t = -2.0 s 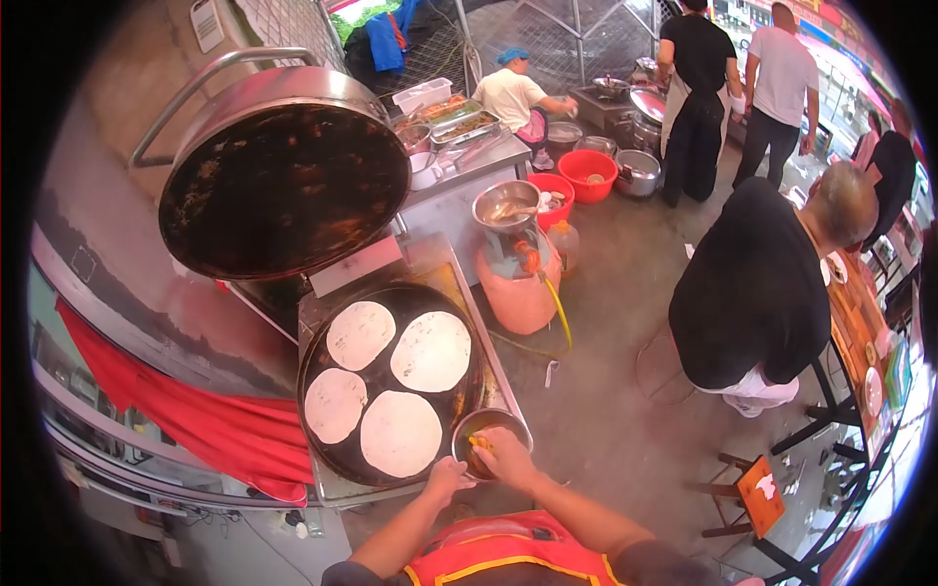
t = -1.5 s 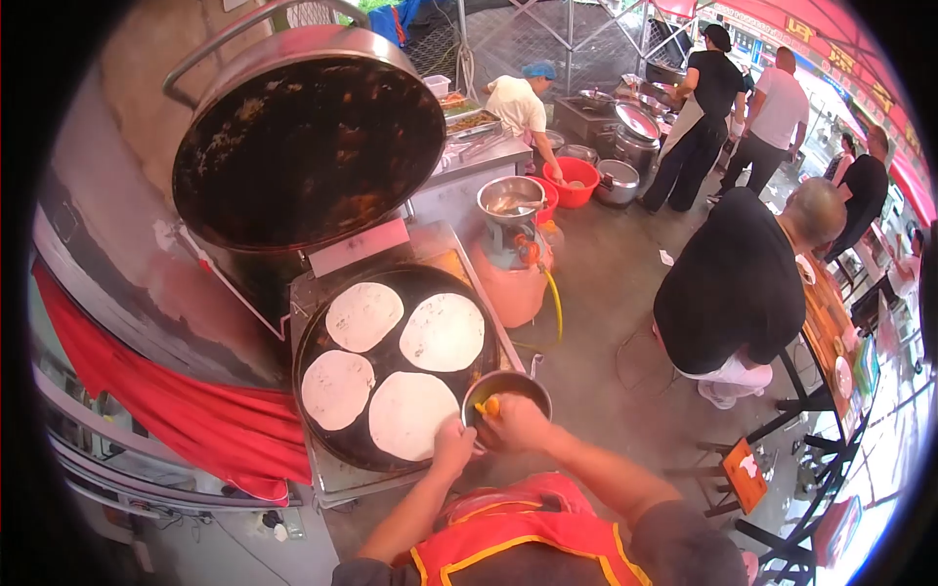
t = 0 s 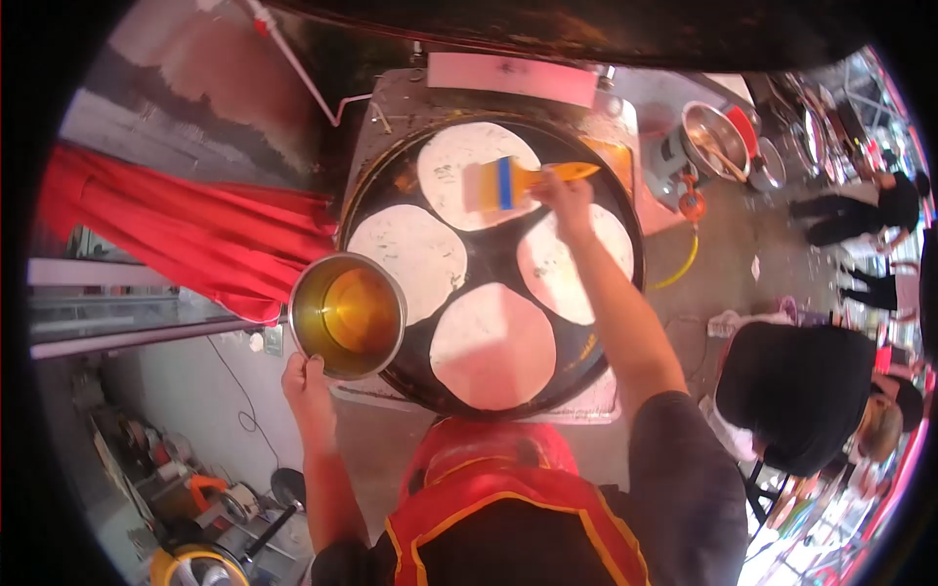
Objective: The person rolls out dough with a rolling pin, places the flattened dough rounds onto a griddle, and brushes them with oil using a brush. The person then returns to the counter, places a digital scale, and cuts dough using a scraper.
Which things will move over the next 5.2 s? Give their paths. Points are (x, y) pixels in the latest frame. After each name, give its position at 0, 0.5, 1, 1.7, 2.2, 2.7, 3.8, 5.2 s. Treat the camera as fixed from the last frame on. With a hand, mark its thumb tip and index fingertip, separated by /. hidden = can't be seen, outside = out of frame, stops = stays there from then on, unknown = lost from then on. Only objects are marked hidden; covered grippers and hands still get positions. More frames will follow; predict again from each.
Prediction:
metal oil pot: (347, 315) (304, 330) (292, 323) (277, 357) (282, 352) (315, 332) (355, 317) (308, 331)
orange-handled oil brush: (520, 182) (406, 171) (543, 177) (377, 231) (361, 345) (643, 261) (539, 286) (537, 314)
left hand: (316, 354)/(320, 367) (280, 366)/(281, 381) (265, 358)/(267, 374) (256, 392)/(259, 408) (258, 389)/(263, 398) (281, 368)/(286, 373) (312, 349)/(317, 354) (272, 357)/(273, 368)
right hand: (552, 169)/(545, 175) (412, 173)/(407, 160) (537, 187)/(536, 182) (384, 224)/(386, 227) (371, 353)/(365, 341) (644, 252)/(642, 253) (556, 291)/(554, 287) (526, 329)/(532, 316)

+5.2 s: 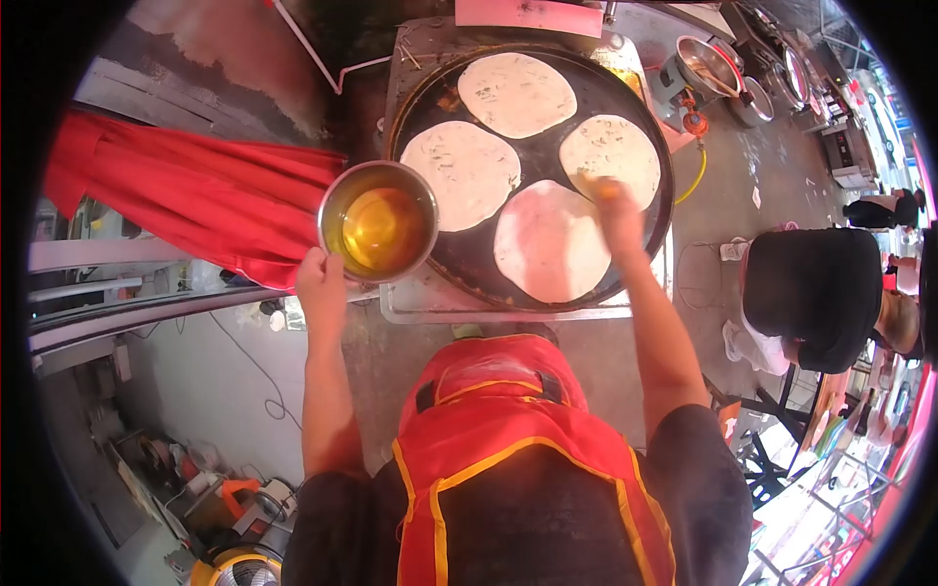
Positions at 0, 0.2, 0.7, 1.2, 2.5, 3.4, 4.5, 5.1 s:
metal oil pot: (378, 221) (370, 226) (380, 226) (405, 234) (592, 291) (580, 243) (555, 329) (541, 388)
orange-handled oil brush: (598, 188) (502, 259) (583, 239) (469, 191) (597, 260) (547, 212) (553, 298) (535, 359)
metal tongs: hidden hidden hidden hidden (779, 40) outside (810, 241) (732, 230)
left hand: (336, 255)/(336, 269) (331, 260)/(331, 274) (340, 258)/(339, 275) (362, 266)/(362, 276) (570, 347)/(571, 353) (617, 304)/(604, 299) (550, 388)/(555, 393) (538, 439)/(543, 442)
right hand: (591, 201)/(593, 192) (513, 279)/(504, 261) (588, 254)/(585, 236) (487, 188)/(484, 177) (776, 190)/(775, 181) outside (743, 245)/(739, 255) (675, 217)/(670, 223)

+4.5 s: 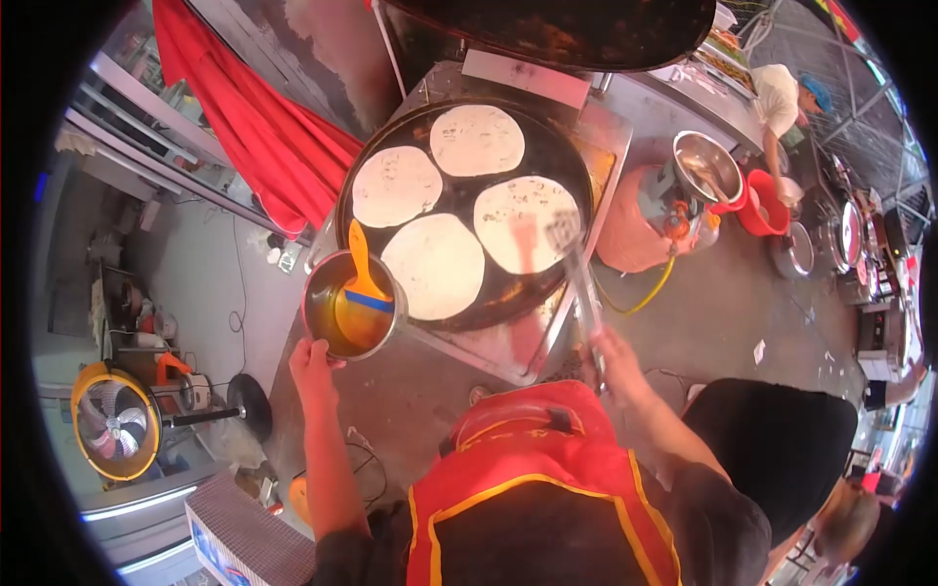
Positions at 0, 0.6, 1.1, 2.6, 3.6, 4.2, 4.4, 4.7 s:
metal oil pot: (353, 305) (326, 344) (318, 342) (313, 383) (312, 406) (317, 380) (321, 376) (320, 370)
orange-handled oil brush: (363, 281) (331, 319) (319, 319) (308, 366) (304, 388) (310, 365) (315, 361) (315, 354)
metal tongs: (580, 293) (536, 283) (502, 243) (424, 278) (358, 228) (477, 173) (484, 143) (469, 104)
round flatbread with herb flecks: (526, 224) (526, 222) (541, 205) (523, 216) stops
round white flatbread: (476, 141) (476, 141) (476, 141) (476, 141) (476, 141) (476, 141) (472, 135) (493, 98)
left hand: (324, 343)/(326, 350) (304, 379)/(305, 385) (300, 380)/(301, 390) (307, 423)/(311, 429) (313, 445)/(318, 446) (312, 421)/(319, 421) (312, 417)/(320, 417) (312, 410)/(318, 409)
right hand: (599, 331)/(592, 341) (549, 283)/(545, 289) (566, 291)/(575, 257) (515, 290)/(512, 270) (436, 233)/(423, 204) (511, 195)/(509, 208) (503, 162)/(501, 171) (507, 157)/(509, 138)

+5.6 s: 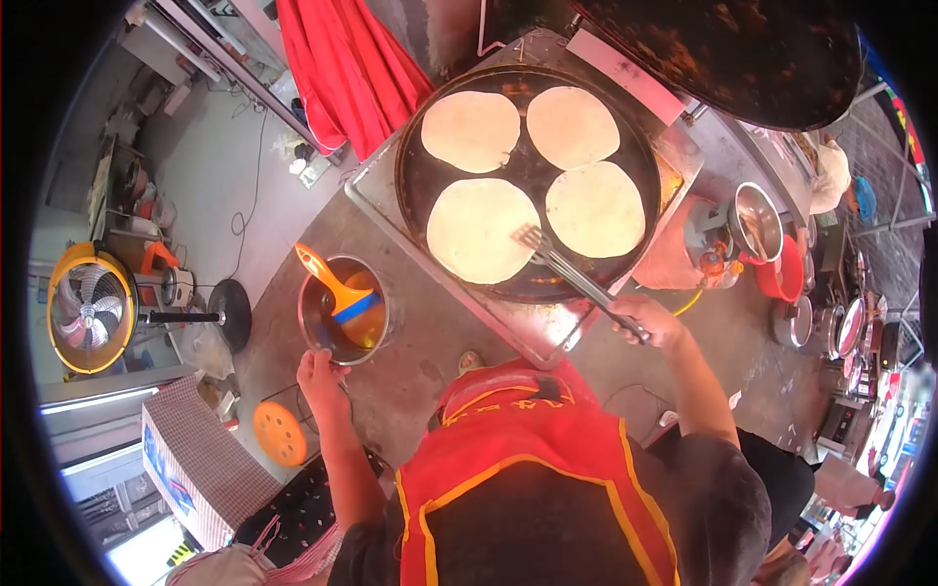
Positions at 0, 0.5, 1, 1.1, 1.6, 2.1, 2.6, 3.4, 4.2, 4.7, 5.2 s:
metal oil pot: (346, 309) (343, 322) (350, 312) (353, 310) (377, 284) (461, 222) (505, 198) (522, 217) (489, 254) (517, 221) (464, 204)
orange-handled oil brush: (342, 292) (338, 306) (346, 299) (348, 298) (367, 271) (441, 200) (491, 178) (535, 193) (466, 264) (569, 199) (637, 184)
metal tongs: (579, 280) (588, 290) (591, 313) (594, 317) (706, 322) (788, 187) (782, 151) hidden hidden hidden hidden
left hand: (325, 350)/(329, 354) (327, 362)/(330, 368) (329, 353)/(331, 358) (330, 351)/(333, 355) (335, 321)/(340, 322) (435, 252)/(427, 254) (492, 226)/(479, 228) (477, 216)/(480, 221) (436, 255)/(432, 264) (465, 224)/(462, 232) (419, 220)/(424, 226)
right hand: (611, 306)/(609, 313) (613, 313)/(610, 324) (594, 330)/(590, 339) (599, 334)/(594, 344) (682, 368)/(695, 354) (772, 212)/(787, 213) (776, 177)/(785, 174) (550, 197)/(546, 170) (476, 274)/(473, 262) (598, 191)/(591, 189) (639, 176)/(636, 175)

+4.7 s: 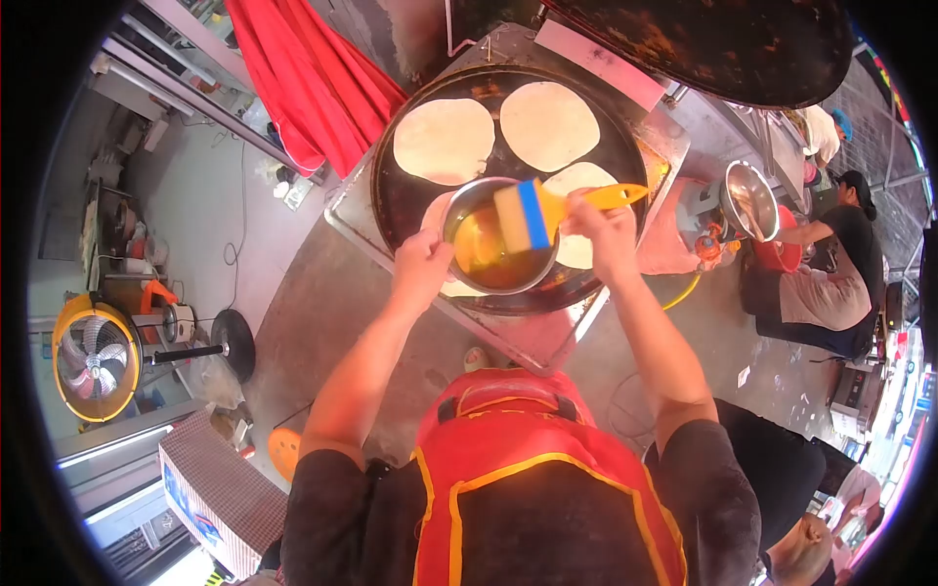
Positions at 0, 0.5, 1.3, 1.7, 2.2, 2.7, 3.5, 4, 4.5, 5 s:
metal oil pot: (500, 236) (444, 225) (350, 231) (299, 200) (267, 208) (278, 196) (313, 200) (322, 211) (330, 218) (346, 213)
orange-handled oil brush: (550, 209) (622, 179) (532, 121) (444, 133) (449, 89) (502, 147) (444, 257) (630, 210) (598, 229) (552, 250)
left hand: (446, 246)/(445, 253) (400, 248)/(405, 254) (311, 255)/(317, 258) (263, 216)/(264, 225) (236, 224)/(240, 229) (244, 212)/(245, 217) (271, 216)/(270, 225) (279, 226)/(279, 237) (287, 236)/(287, 245) (301, 228)/(302, 239)
right hand: (579, 198)/(572, 197) (623, 169)/(620, 169) (542, 115)/(541, 119) (455, 134)/(451, 121) (447, 95)/(453, 92) (488, 159)/(487, 155) (438, 258)/(450, 253) (626, 199)/(629, 201) (596, 225)/(600, 226) (562, 254)/(567, 243)

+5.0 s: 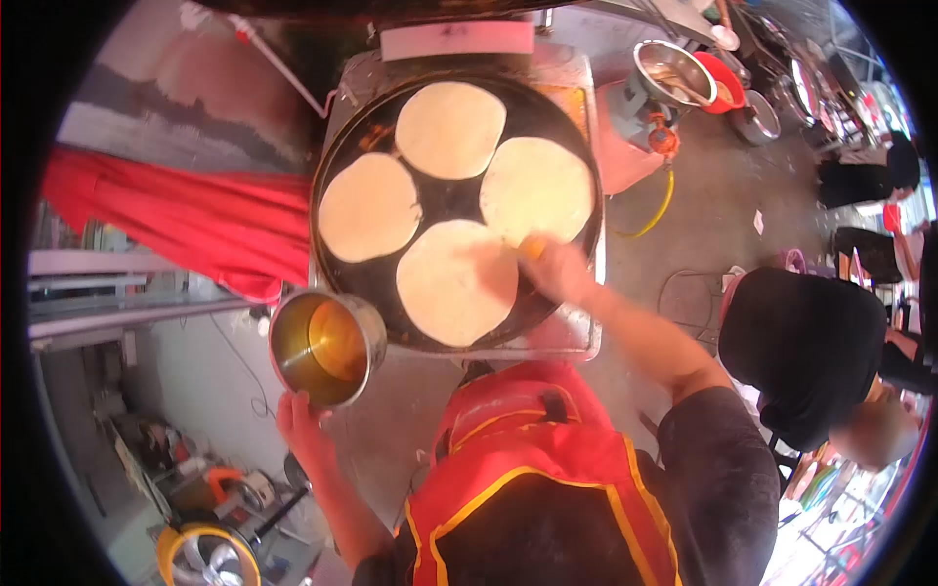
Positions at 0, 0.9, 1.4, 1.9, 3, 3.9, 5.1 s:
metal oil pot: (327, 349) (316, 391) (317, 376) (330, 360) (352, 444) (296, 485) (164, 457)
orange-handled oil brush: (528, 251) (472, 281) (527, 242) (533, 146) (349, 417) (294, 470) (161, 453)
round steel griddle lid: (381, 7) (381, 7) (381, 7) (381, 7) outside (418, 200) hidden
left hand: (299, 390)/(308, 397) (305, 434)/(311, 440) (303, 416)/(307, 427) (310, 403)/(313, 413) (349, 484)/(353, 478) (298, 510)/(300, 509) (174, 474)/(177, 475)
right hand: (538, 249)/(537, 236) (480, 289)/(467, 274) (525, 235)/(527, 237) (535, 136)/(534, 146) unknown

